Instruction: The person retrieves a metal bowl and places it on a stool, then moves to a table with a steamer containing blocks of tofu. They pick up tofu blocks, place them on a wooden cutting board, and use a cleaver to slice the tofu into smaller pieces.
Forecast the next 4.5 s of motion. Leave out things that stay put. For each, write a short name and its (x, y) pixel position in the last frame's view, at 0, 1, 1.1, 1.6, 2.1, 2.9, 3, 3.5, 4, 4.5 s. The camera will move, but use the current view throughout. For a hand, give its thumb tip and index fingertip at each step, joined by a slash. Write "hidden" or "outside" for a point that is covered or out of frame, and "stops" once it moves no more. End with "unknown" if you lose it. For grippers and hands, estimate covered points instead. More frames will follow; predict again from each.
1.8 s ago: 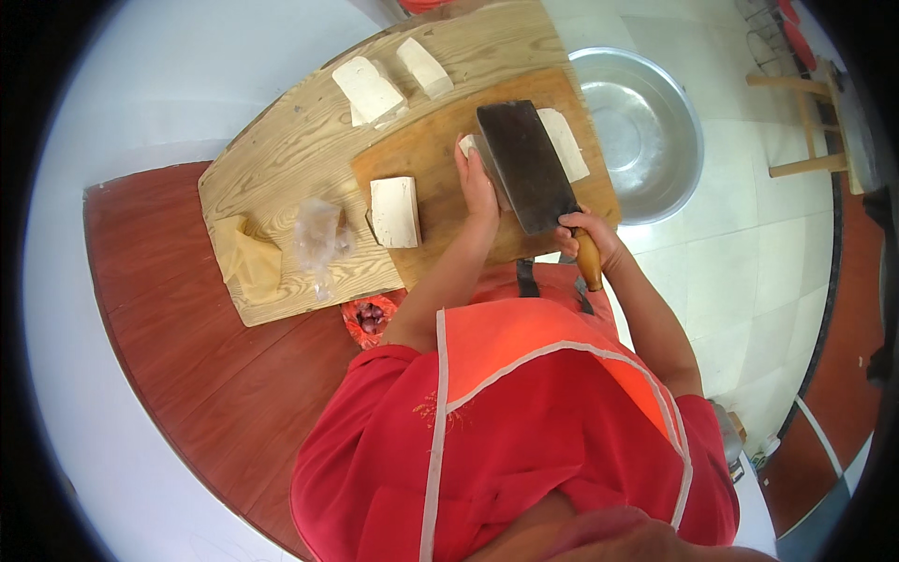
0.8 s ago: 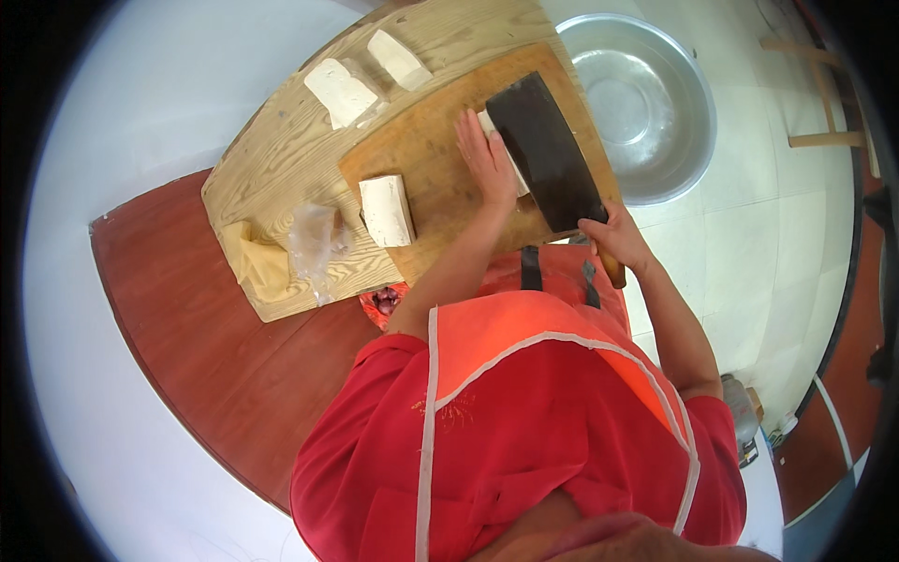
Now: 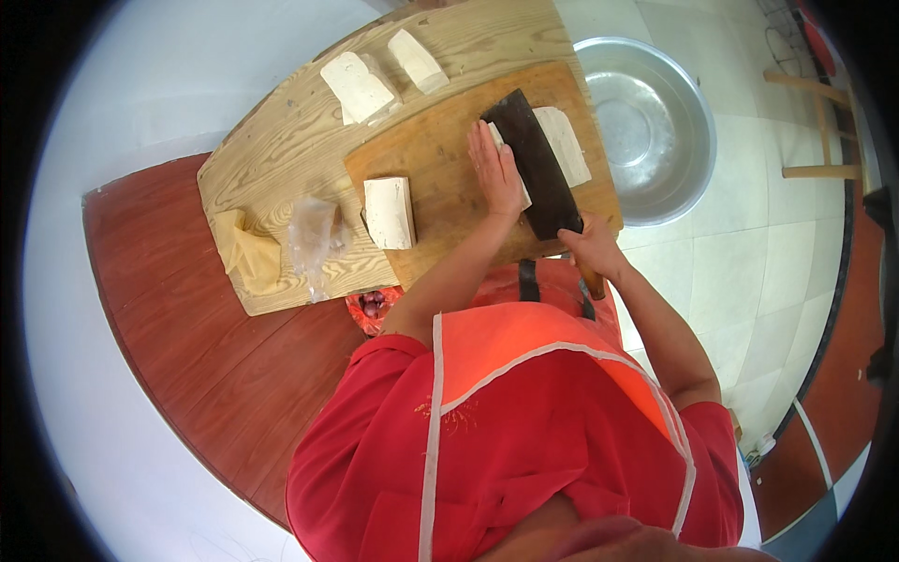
cleaver with wooden handle: (537, 169) (529, 170) (527, 168) (522, 167) (527, 168) (568, 170) (567, 175) (554, 168) (523, 179) (523, 170)
white tofu block: (511, 167) (515, 160) (513, 159) (510, 158) (493, 161) (494, 152) (505, 149) (510, 151) (501, 155) (493, 158)
left hand: (506, 147)/(481, 123) (511, 146)/(485, 122) (506, 147)/(480, 123) (501, 160)/(487, 121) (487, 169)/(462, 137) (496, 167)/(466, 137) (505, 166)/(477, 136) (506, 154)/(489, 133) (470, 148)/(505, 134) (477, 145)/(508, 130)
right hand: (560, 233)/(560, 230) (540, 230)/(543, 229) (538, 227)/(541, 226) (537, 224)/(541, 219) (551, 226)/(558, 227) (597, 223)/(589, 237) (593, 227)/(587, 240) (586, 224)/(587, 235) (559, 221)/(571, 234) (562, 215)/(569, 232)

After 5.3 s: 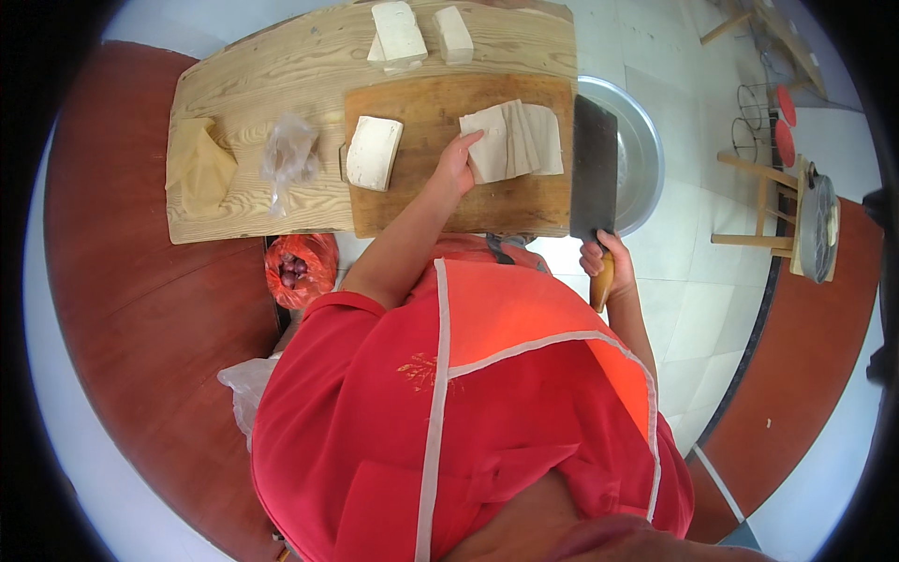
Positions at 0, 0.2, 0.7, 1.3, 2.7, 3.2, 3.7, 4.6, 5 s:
cleaver with wooden handle: (594, 171) (606, 201) (608, 223) (596, 226) (621, 224) (615, 202) (536, 163) (456, 156) (466, 158)
white tofu block: (374, 153) (374, 153) (374, 153) (374, 153) (377, 149) (387, 150) (401, 150) (439, 142) (448, 144)
left hand: (480, 131)/(488, 126) (479, 128)/(484, 121) (483, 130)/(488, 124) (481, 154)/(479, 118) (389, 140)/(345, 126) (391, 147)/(371, 135) (406, 148)/(397, 129) (427, 123)/(420, 111) (443, 124)/(428, 106)
right hand: (603, 231)/(600, 232) (606, 257)/(604, 261) (601, 278)/(600, 284) (590, 278)/(590, 281) (612, 270)/(615, 272) (606, 256)/(608, 256) (549, 231)/(552, 229) (468, 214)/(475, 202) (476, 215)/(483, 200)

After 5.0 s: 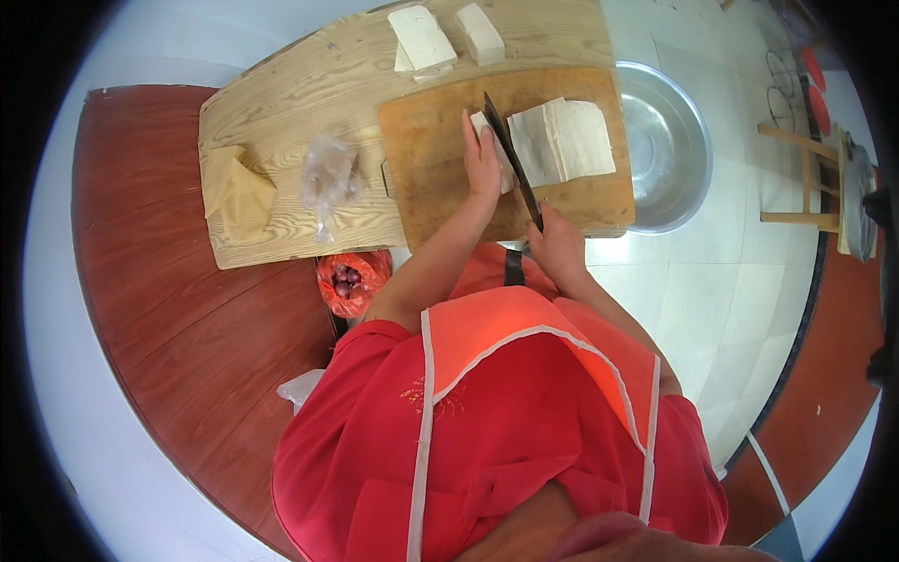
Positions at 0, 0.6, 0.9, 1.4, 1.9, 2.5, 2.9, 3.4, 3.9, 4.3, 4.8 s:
cleaver with wooden handle: (514, 163) (517, 160) (521, 158) (521, 156) (539, 149) (581, 149) (595, 134) (603, 150) stops
white tofu block: (494, 152) (496, 148) (499, 147) (491, 150) (500, 149) (512, 148) (512, 148) (517, 148) (523, 148) (518, 147) (515, 147)
left hand: (485, 129)/(467, 111) (488, 129)/(470, 111) (492, 126)/(474, 109) (478, 128)/(460, 113) (489, 123)/(466, 109) (417, 100)/(389, 99) (463, 59)/(455, 44) (508, 144)/(484, 122) (530, 140)/(496, 110) (531, 138)/(497, 107) (516, 131)/(486, 110)
right hand: (532, 222)/(537, 206) (538, 219)/(543, 209) (540, 220)/(544, 211) (541, 216)/(544, 206) (557, 213)/(559, 203) (595, 209)/(596, 201) (615, 201)/(614, 198) (616, 218)/(615, 215) (619, 228)/(618, 224) stops

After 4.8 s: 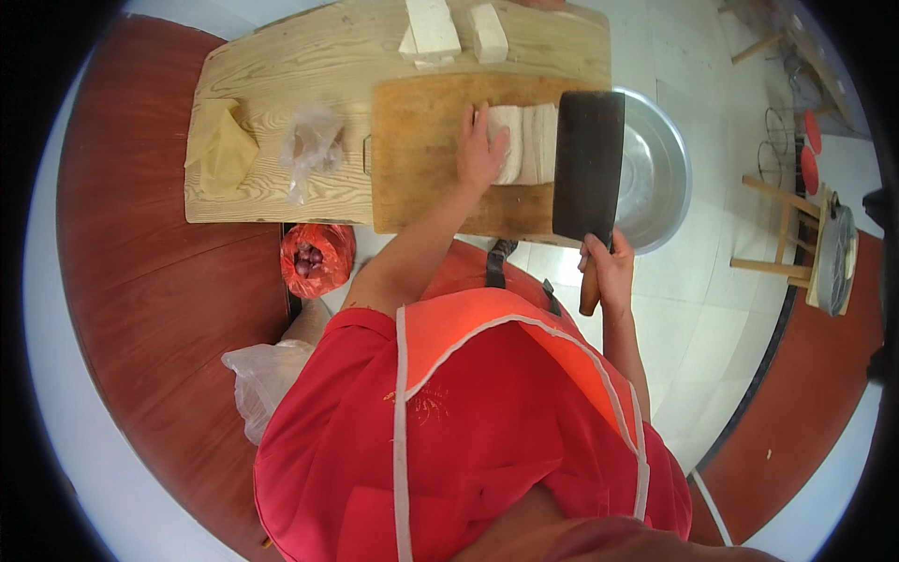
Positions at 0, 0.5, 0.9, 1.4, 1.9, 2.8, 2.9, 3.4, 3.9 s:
cleaver with wooden handle: (589, 169) (569, 171) (553, 163) (526, 163) (530, 161) (516, 158) (514, 157) (498, 161) (514, 162)
left hand: (507, 131)/(481, 106) (520, 138)/(504, 108) (502, 133)/(486, 110) (505, 134)/(483, 109) (495, 128)/(480, 102) (495, 132)/(488, 106) (495, 133)/(488, 107) (490, 135)/(485, 111) (485, 131)/(476, 106)
right hand: (589, 238)/(588, 238) (573, 237)/(573, 235) (564, 231)/(564, 221) (532, 235)/(535, 220) (540, 231)/(545, 214) (524, 231)/(531, 216) (521, 229)/(528, 212) (501, 227)/(511, 211) (518, 227)/(517, 214)

